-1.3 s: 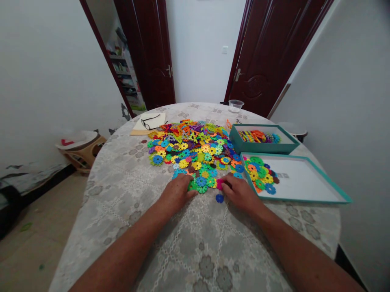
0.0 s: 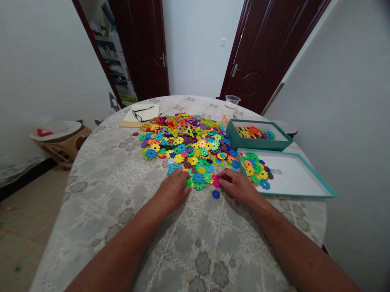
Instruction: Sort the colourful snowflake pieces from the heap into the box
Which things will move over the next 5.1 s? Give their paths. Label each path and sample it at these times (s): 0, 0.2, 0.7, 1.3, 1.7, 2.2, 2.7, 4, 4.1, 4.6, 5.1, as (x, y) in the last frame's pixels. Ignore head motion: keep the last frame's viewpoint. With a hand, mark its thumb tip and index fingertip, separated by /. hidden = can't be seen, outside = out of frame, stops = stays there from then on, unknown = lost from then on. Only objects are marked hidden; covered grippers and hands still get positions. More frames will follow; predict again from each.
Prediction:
pink snowflake piece: (216, 182) (215, 185) (207, 195) stops
bunch of mostly green snowflake pieces: (199, 179) (199, 179) (197, 182) (197, 181) (197, 180) (199, 183) (202, 184) (207, 179) (207, 179) (260, 157) (250, 164)
left hand: (188, 188)/(191, 181) (188, 189)/(191, 181) (188, 189)/(192, 176) (188, 188)/(187, 182) (188, 188)/(192, 172) (188, 188)/(193, 181) (198, 185)/(201, 179) (198, 181)/(199, 171) (199, 182)/(200, 172) (189, 172)/(190, 167) (184, 170)/(184, 165)
right hand: (220, 181)/(216, 179) (218, 183)/(213, 180) (211, 183)/(207, 181) (202, 185)/(202, 168) (201, 188)/(199, 172) (200, 192)/(198, 178) (206, 188)/(201, 184) (201, 179)/(201, 178) (200, 181)/(201, 180) (254, 158)/(256, 158) (240, 162)/(242, 158)

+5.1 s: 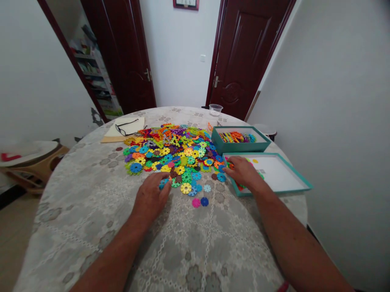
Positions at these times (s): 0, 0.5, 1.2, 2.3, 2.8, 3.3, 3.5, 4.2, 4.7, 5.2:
bunch of mostly green snowflake pieces: (235, 168) (234, 164) (252, 175) (252, 175) (252, 175) (252, 175) (252, 175) hidden hidden hidden
bunch of green, yellow and brown snowflake pieces: hidden (184, 184) (186, 187) (191, 189) (200, 176) (201, 178) (199, 178) (207, 172) (218, 166) (232, 160)
left hand: (171, 181)/(171, 177) (168, 187)/(171, 179) (180, 192)/(181, 181) (185, 199)/(189, 194) (178, 197)/(181, 182) (177, 198)/(177, 186) (179, 199)/(179, 184) (178, 192)/(176, 171) stops
right hand: (226, 167)/(227, 163) (234, 164)/(232, 161) (185, 196)/(186, 175) (190, 194)/(190, 190) (198, 178)/(196, 170) (205, 171)/(202, 171) (205, 170)/(201, 171) (207, 174)/(207, 171) (223, 158)/(222, 159) (235, 151)/(233, 154)

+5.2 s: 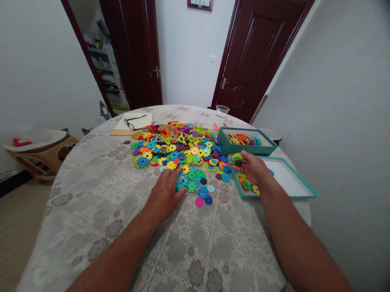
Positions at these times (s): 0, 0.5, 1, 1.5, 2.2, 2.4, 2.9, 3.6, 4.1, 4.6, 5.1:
bunch of green, yellow and brown snowflake pieces: (238, 161) (248, 167) hidden hidden hidden hidden hidden hidden hidden hidden hidden
bunch of green and blue snowflake pieces: (193, 179) (193, 179) (193, 179) (193, 179) (194, 186) (193, 183) (194, 182) (193, 189) (193, 192) (193, 190) (249, 162)
left hand: (184, 188)/(184, 170) (190, 191)/(191, 171) (187, 191)/(189, 174) (182, 193)/(187, 182) unknown
right hand: (241, 152)/(238, 155) (216, 171)/(211, 166) (212, 170)/(210, 172) (234, 151)/(231, 145) (205, 197)/(200, 182) (204, 190)/(201, 182) (201, 184)/(199, 174) (197, 195)/(193, 187) (198, 197)/(196, 195) (197, 193)/(195, 194) (249, 163)/(247, 161)

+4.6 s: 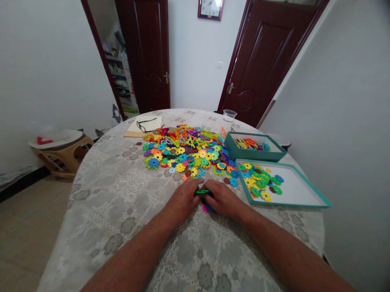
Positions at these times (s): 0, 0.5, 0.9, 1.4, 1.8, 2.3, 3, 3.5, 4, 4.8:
pink snowflake piece: (205, 209) (204, 208) (205, 205) hidden hidden hidden (199, 190) hidden hidden hidden
bunch of green and blue snowflake pieces: (202, 192) (258, 167) (262, 179) (262, 179) (262, 179) (262, 179) (262, 179) hidden hidden hidden
bunch of blue, black and green snowflake pieces: hidden (208, 201) (209, 200) (206, 193) (205, 192) (203, 193) (203, 193) (207, 191) (254, 166) (253, 171)
left hand: (197, 195)/(204, 182) (208, 213)/(208, 196) (207, 210)/(207, 194) (203, 199)/(203, 192) (199, 196)/(196, 191) (197, 196)/(195, 194) (196, 190)/(193, 194) (201, 194)/(201, 195) (205, 207)/(210, 204) (201, 201)/(199, 195)
right hand: (206, 196)/(204, 196) (258, 168)/(256, 166) (228, 202)/(226, 193) (213, 195)/(213, 193) (218, 193)/(219, 190) (210, 193)/(209, 191) (207, 198)/(208, 193) (206, 195)/(208, 194) (250, 165)/(250, 162) (205, 194)/(205, 188)

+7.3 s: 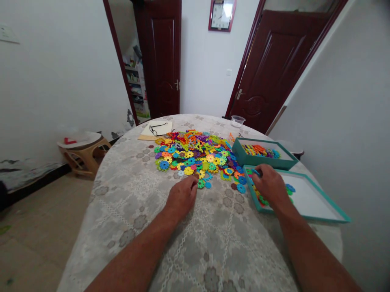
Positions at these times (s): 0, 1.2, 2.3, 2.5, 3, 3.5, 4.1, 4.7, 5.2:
bunch of mostly yellow snowflake pieces: (191, 173) (193, 176) (187, 173) (185, 172) (185, 172) (180, 172) (178, 173) (182, 176) (187, 184)
left hand: (196, 186)/(199, 187) (194, 188)/(196, 183) (185, 180)/(185, 167) (182, 175)/(183, 165) (182, 177)/(185, 169) unknown
right hand: (254, 174)/(254, 172) (197, 174)/(197, 170) (188, 174)/(184, 170) (190, 172)/(189, 170) (188, 173)/(186, 172) (184, 173)/(180, 172) (182, 174)/(180, 170) (185, 177)/(183, 175) (193, 185)/(191, 187)

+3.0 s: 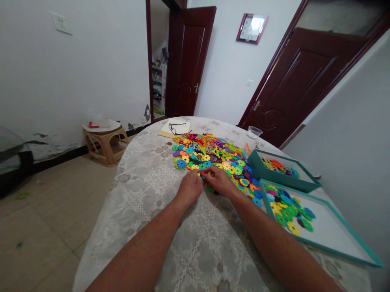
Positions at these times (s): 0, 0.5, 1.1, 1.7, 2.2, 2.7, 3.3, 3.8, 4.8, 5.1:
bunch of mostly yellow snowflake pieces: (204, 174) (198, 173) (196, 174) (201, 178) (205, 187) (296, 200) (291, 212) stops
right hand: (206, 176)/(203, 174) (201, 175)/(198, 173) (199, 175)/(197, 171) (202, 179)/(201, 176) (211, 188)/(208, 191) (291, 196)/(288, 196) (308, 203)/(300, 196) (227, 194)/(228, 192) (218, 194)/(218, 188) (218, 195)/(219, 191)

